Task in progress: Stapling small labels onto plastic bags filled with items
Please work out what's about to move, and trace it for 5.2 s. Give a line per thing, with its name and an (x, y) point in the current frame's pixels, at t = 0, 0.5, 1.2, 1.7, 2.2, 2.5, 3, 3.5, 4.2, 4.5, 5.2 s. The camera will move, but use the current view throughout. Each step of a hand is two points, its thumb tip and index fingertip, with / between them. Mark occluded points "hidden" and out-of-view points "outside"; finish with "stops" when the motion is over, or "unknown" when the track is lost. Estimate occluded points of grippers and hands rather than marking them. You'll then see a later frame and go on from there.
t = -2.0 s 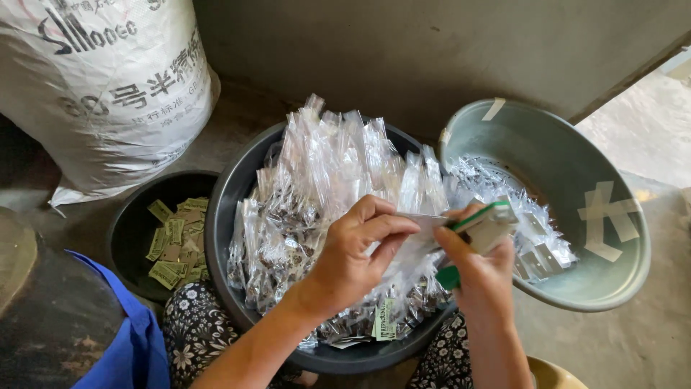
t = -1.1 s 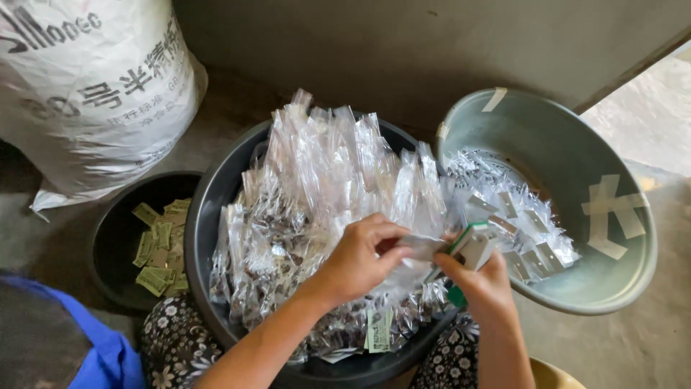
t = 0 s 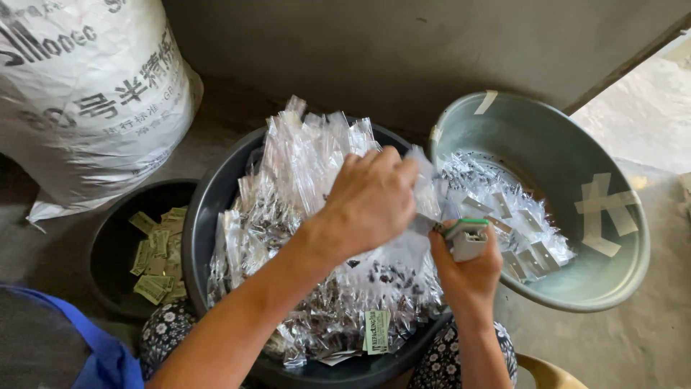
green and white stapler: (464, 238) (486, 245) (478, 234) (447, 221) (429, 224) (435, 227) (462, 240) (436, 267) (443, 257) (451, 252) (458, 261)
bunch of filled clear plastic bags: (410, 240) (421, 236) (413, 265) (398, 270) (395, 276) (402, 282) (389, 267) (390, 246) (391, 253) (398, 249) (400, 275)
left hand: (406, 197)/(406, 193) (434, 245)/(435, 202) (414, 253)/(414, 244) (399, 252)/(395, 248) (399, 262)/(393, 247) (406, 265)/(403, 256) (381, 251)/(373, 230) (404, 286)/(373, 218) (360, 256)/(376, 238) (366, 261)/(379, 246) (404, 268)/(416, 246)
right hand: (433, 235)/(449, 226) (441, 241)/(471, 229) (489, 213)/(472, 217) (439, 195)/(431, 217) (420, 198)/(419, 223) (430, 200)/(426, 226) (454, 219)/(451, 230) (408, 258)/(421, 254) (413, 256)/(424, 252) (416, 251)/(430, 247) (433, 262)/(443, 246)

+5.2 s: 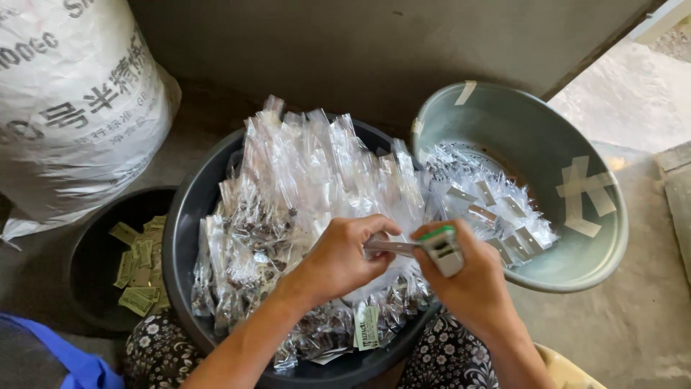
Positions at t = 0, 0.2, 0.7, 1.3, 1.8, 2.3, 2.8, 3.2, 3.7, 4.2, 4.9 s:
green and white stapler: (442, 250) (465, 225) (582, 95) (489, 197) (510, 247) (434, 273) (485, 267) (493, 263) (478, 231) (480, 259) (440, 217)
bunch of filled clear plastic bags: (387, 267) (405, 252) (519, 106) (456, 196) (452, 178) stops
small green paper label: (367, 326) (367, 326) (367, 326) (367, 326) (373, 314) (389, 270) (449, 241) (446, 237) (415, 209) (410, 242) (399, 255)
bunch of filled clear plastic bags: hidden hidden hidden hidden hidden hidden hidden (396, 200) (414, 231) (397, 271) (400, 277)
left hand: (389, 260)/(400, 237) (399, 278)/(402, 264) (360, 323)/(370, 306) (354, 308)/(362, 293) (363, 309)/(362, 308) (363, 267)/(366, 261) (399, 218)/(368, 218) (397, 198)/(385, 193) (424, 264)/(399, 222) (420, 282)/(437, 261) (409, 262)/(404, 251)
right hand: (417, 252)/(426, 235) (432, 240)/(443, 227) (560, 100)/(576, 97) (474, 204)/(485, 200) (491, 234)/(503, 232) (398, 278)/(415, 262) (470, 254)/(487, 252) (467, 251)/(485, 250) (429, 220)/(452, 220) (430, 251)/(464, 235) (438, 190)/(432, 209)

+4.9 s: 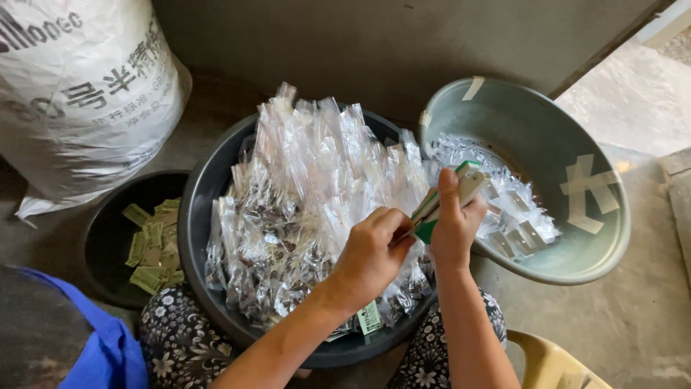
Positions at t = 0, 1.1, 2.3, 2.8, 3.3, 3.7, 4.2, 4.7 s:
green and white stapler: (448, 198) (486, 243) (472, 218) (421, 186) (477, 215) (537, 244) (528, 245) (491, 240)
small green paper label: (408, 231) (429, 234) (400, 213) (415, 202) (427, 194) (489, 210) (480, 216) (424, 217)
bunch of filled clear plastic bags: (408, 254) (415, 253) (383, 265) (387, 261) (398, 234) (462, 224) (451, 235) (412, 244)
left hand: (417, 240)/(413, 229) (379, 209)/(366, 203) (385, 236)/(395, 222) (390, 231)/(386, 226) (401, 202)/(400, 188) (347, 237)/(340, 241) (350, 226)/(337, 226) (351, 168)/(353, 172)
right hand: (447, 172)/(440, 191) (450, 245)/(465, 234) (427, 220)/(444, 209) (407, 164)/(408, 188) (439, 215)/(462, 202) (503, 230)/(530, 227) (491, 238)/(519, 230) (452, 238)/(465, 230)

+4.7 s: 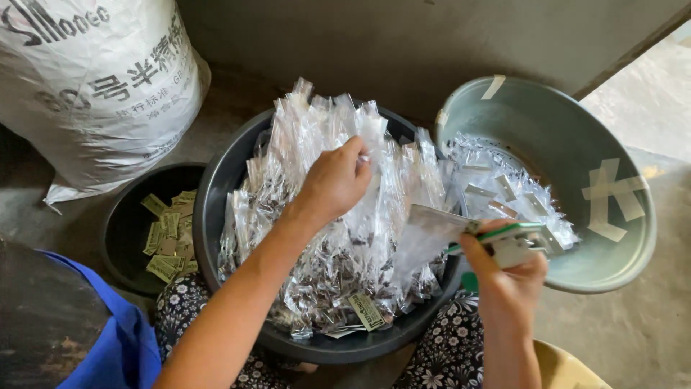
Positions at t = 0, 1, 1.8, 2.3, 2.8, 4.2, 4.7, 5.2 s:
green and white stapler: (505, 245) (467, 237) (457, 202) (446, 193) (478, 197) (432, 240) (466, 215) (623, 133)
small green paper label: (437, 219) (398, 225) (403, 225) (394, 218) (380, 210) (392, 221) (416, 218) (574, 133)
bunch of filled clear plastic bags: (423, 246) (391, 264) (399, 257) (388, 255) (373, 251) (386, 250) (402, 248) (522, 177)
left hand: (365, 167)/(366, 171) (417, 244)/(425, 224) (406, 233)/(406, 228) (401, 229)/(393, 223) (378, 228)/(370, 213) (412, 246)/(382, 142) (425, 250)/(432, 215) (386, 290)/(395, 276)
right hand: (465, 241)/(479, 233) (424, 237)/(448, 223) (452, 174)/(445, 186) (432, 166)/(431, 190) (467, 173)/(454, 188) (415, 230)/(422, 230) (435, 228)/(445, 217) (594, 145)/(611, 131)

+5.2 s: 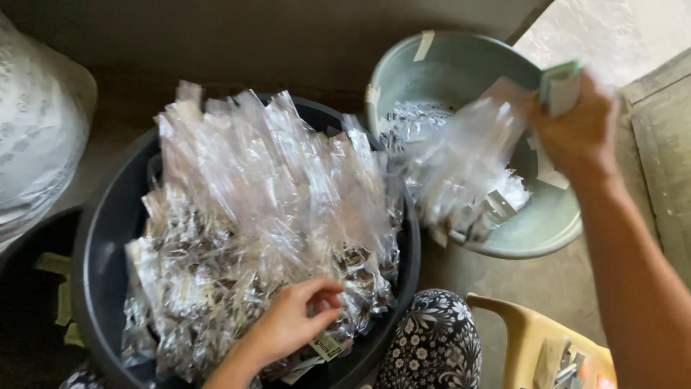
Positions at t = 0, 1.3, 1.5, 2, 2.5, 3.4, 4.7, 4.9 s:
green and white stapler: (560, 88) (516, 233) (482, 250) (365, 288) (410, 287) (419, 253) (385, 229) (406, 222)
bunch of filled clear plastic bags: (462, 157) (476, 200) stops
small green paper label: (327, 345) (327, 345) (327, 337) (327, 318) (357, 293) (322, 263) (333, 272) (338, 233)
bunch of filled clear plastic bags: hidden hidden hidden hidden (305, 243) (346, 275) (342, 297) (330, 267)
left hand: (336, 315)/(345, 294) (297, 337)/(326, 310) (309, 324)/(319, 320) (312, 315)/(312, 314) (307, 236)/(310, 228) (333, 282)/(302, 250) (356, 279)/(341, 273) (341, 257)/(326, 245)
right hand: (532, 105)/(548, 87) (514, 214)/(517, 214) (473, 236)/(475, 227) (350, 314)/(361, 289) (383, 300)/(391, 279) (362, 255)/(388, 248) (385, 199)/(381, 217) (373, 225)/(396, 212)

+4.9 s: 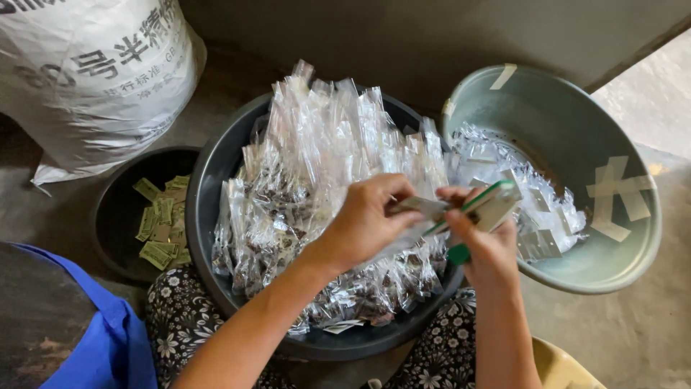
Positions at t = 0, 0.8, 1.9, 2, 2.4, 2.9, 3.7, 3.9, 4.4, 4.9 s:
green and white stapler: (480, 214) (510, 228) (486, 235) (511, 242) (438, 221) (496, 253) (504, 250) (490, 247) (498, 254) (480, 206)
small green paper label: (423, 206) (453, 204) (425, 219) (419, 229) (436, 231) (451, 231) (444, 224) (430, 220) (441, 229) (414, 183)
bunch of filled clear plastic bags: (405, 236) (430, 224) (401, 262) (398, 268) (403, 283) (413, 255) (422, 246) (412, 241) (421, 244) (428, 205)
left hand: (421, 227)/(411, 213) (357, 202)/(350, 201) (403, 247)/(415, 233) (403, 244)/(405, 233) (404, 267)/(402, 264) (417, 214)/(416, 216) (384, 147)/(383, 148) (376, 148)/(376, 143) (374, 158)/(373, 163) (429, 228)/(426, 216)
right hand: (450, 210)/(473, 204) (464, 213)/(487, 217) (448, 236)/(463, 223) (474, 225)/(486, 219) (428, 206)/(435, 234) (461, 254)/(475, 245) (471, 242)/(486, 239) (459, 239)/(472, 237) (466, 244)/(481, 240) (440, 211)/(454, 202)

